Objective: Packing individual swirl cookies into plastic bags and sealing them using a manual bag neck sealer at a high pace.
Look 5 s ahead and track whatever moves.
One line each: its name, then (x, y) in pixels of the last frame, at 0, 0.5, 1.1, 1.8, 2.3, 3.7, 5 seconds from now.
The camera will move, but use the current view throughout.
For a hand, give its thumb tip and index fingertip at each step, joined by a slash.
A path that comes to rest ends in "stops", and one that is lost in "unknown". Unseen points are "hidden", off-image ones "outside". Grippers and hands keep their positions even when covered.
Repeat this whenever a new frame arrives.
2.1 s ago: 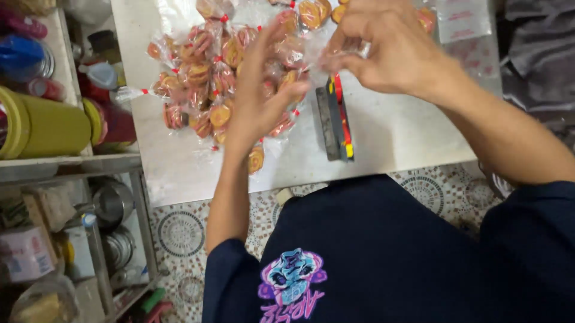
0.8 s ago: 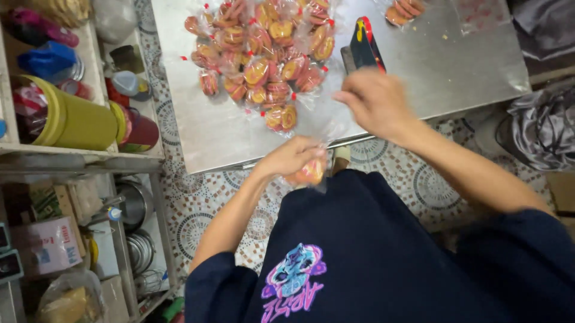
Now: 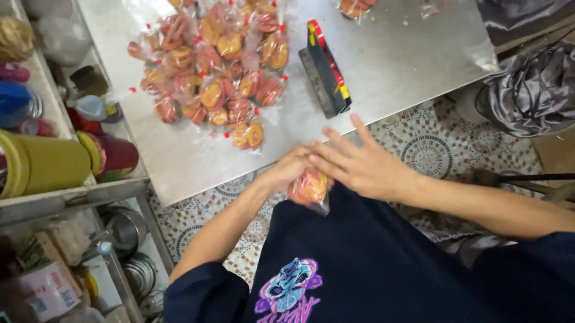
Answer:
clear bag of swirl cookies: (310, 187) (319, 100) (285, 68) hidden hidden hidden hidden
clear bag of swirl cookies: (356, 6) (356, 6) (353, 11) outside (284, 117) (310, 116) hidden
clear bag of swirl cookies: hidden hidden outside outside outside hidden (256, 62)
left hand: (322, 166)/(332, 171) (336, 87)/(335, 90) (283, 49)/(283, 64) (229, 1)/outside (266, 112)/(278, 127) (337, 89)/(331, 90) (275, 80)/(239, 25)
right hand: (335, 166)/(314, 151) (347, 82)/(356, 99) outside outside (248, 39)/(283, 45) (345, 86)/(350, 96) (238, 12)/(247, 17)

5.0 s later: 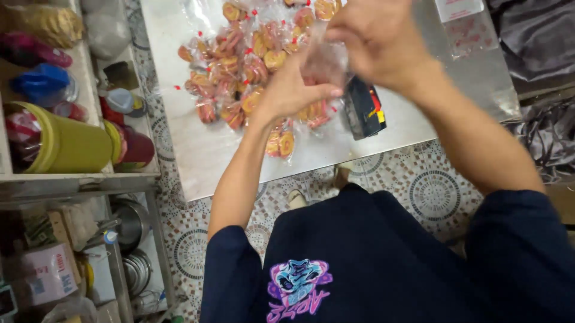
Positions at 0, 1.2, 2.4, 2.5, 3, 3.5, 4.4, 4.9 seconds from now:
clear bag of swirl cookies: (322, 76) (377, 153) (341, 122) (340, 122) hidden hidden hidden hidden
clear bag of swirl cookies: hidden hidden hidden hidden outside (368, 81) (370, 183) (403, 177)
left hand: (343, 93)/(318, 42) (395, 142)/(393, 149) (357, 133)/(356, 126) (355, 126)/(352, 127) (316, 43)/(297, 13) (370, 78)/(366, 65) (378, 209)/(377, 194) (415, 155)/(405, 169)
right hand: (330, 30)/(336, 35) (392, 133)/(387, 133) (366, 127)/(368, 128) (371, 118)/(370, 120) outside (354, 37)/(361, 42) (363, 182)/(378, 183) (446, 147)/(419, 138)

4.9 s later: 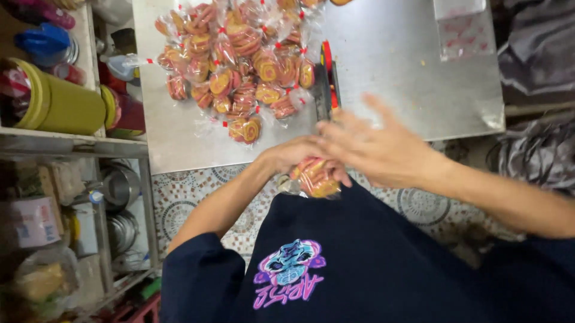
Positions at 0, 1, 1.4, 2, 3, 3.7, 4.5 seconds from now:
clear bag of swirl cookies: (314, 177) (310, 125) (299, 129) hidden hidden hidden hidden
clear bag of swirl cookies: hidden hidden hidden outside (249, 125) (241, 171) (276, 185)
left hand: (338, 156)/(328, 170) (333, 124)/(326, 122) (315, 138)/(314, 129) outside (242, 107)/(238, 116) (266, 156)/(269, 153) (295, 177)/(295, 184)
right hand: (350, 152)/(328, 139) (341, 121)/(347, 130) (340, 105)/(341, 110) outside (261, 119)/(279, 117) (199, 122)/(217, 108) (306, 176)/(283, 156)

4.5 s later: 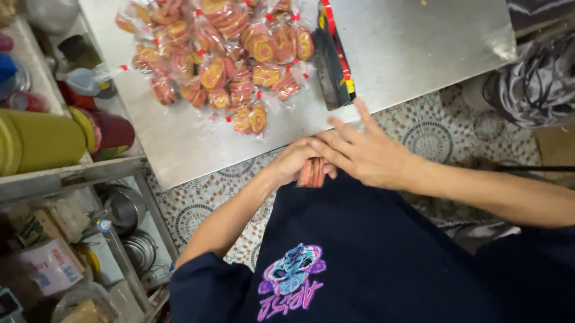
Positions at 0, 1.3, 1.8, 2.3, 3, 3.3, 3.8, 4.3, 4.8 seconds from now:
clear bag of swirl cookies: outside outside outside (327, 25) (273, 158) (259, 130) (319, 157) (314, 156) (319, 149)
left hand: (326, 157)/(329, 165) (261, 7)/outside (254, 27)/(245, 8) (345, 32)/(335, 25) (222, 119)/(232, 119) (237, 123)/(254, 111) (337, 150)/(343, 143) (330, 143)/(334, 150) (344, 153)/(333, 154)
right hand: (342, 155)/(314, 139) outside outside outside (300, 146)/(319, 126) (310, 117)/(311, 97) (273, 125)/(300, 102) (335, 112)/(344, 107) (344, 145)/(349, 158)

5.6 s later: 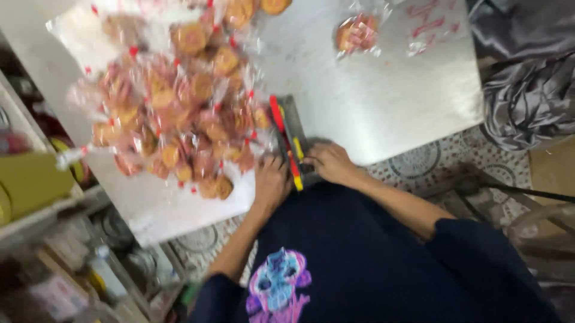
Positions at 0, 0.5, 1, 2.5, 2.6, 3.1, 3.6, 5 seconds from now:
clear bag of swirl cookies: (358, 33) (348, 45) (207, 268) (272, 241) (283, 231) (301, 242) (275, 182) hidden
left hand: (288, 178)/(285, 172) (203, 159)/(180, 135) (197, 264)/(183, 252) (282, 249)/(279, 244) (293, 237)/(290, 234) (314, 221)/(313, 227) (294, 174)/(290, 166) (254, 94)/(245, 71)
right hand: (309, 153)/(312, 159) (359, 25)/(360, 25) (215, 233)/(229, 220) (294, 240)/(299, 238) (302, 235)/(305, 231) (320, 208)/(316, 209) (303, 162)/(303, 163) outside

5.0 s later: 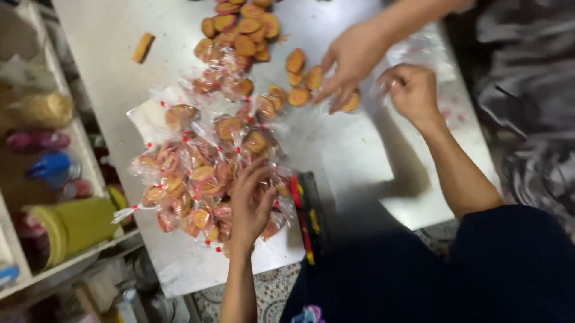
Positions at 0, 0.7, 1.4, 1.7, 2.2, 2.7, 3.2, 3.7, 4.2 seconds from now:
clear bag of swirl cookies: (388, 87) outside outside (288, 262) (249, 270) hidden hidden hidden hidden
clear bag of swirl cookies: hidden (356, 100) (356, 100) (356, 100) (356, 100) (337, 106) (294, 232) (262, 314) (300, 271)
left hand: (275, 187)/(270, 168) (339, 311)/(345, 316) (316, 313)/(318, 320) (305, 255)/(302, 250) (257, 251)/(255, 260) (244, 182)/(215, 155) (289, 270)/(297, 264) (264, 319)/(274, 310) (307, 314)/(297, 309)
right hand: (391, 80)/(380, 80) outside (326, 312)/(316, 309) (314, 245)/(320, 251) (349, 114)/(356, 91) (336, 112)/(331, 109) (281, 299)/(281, 281) outside (314, 288)/(318, 288)

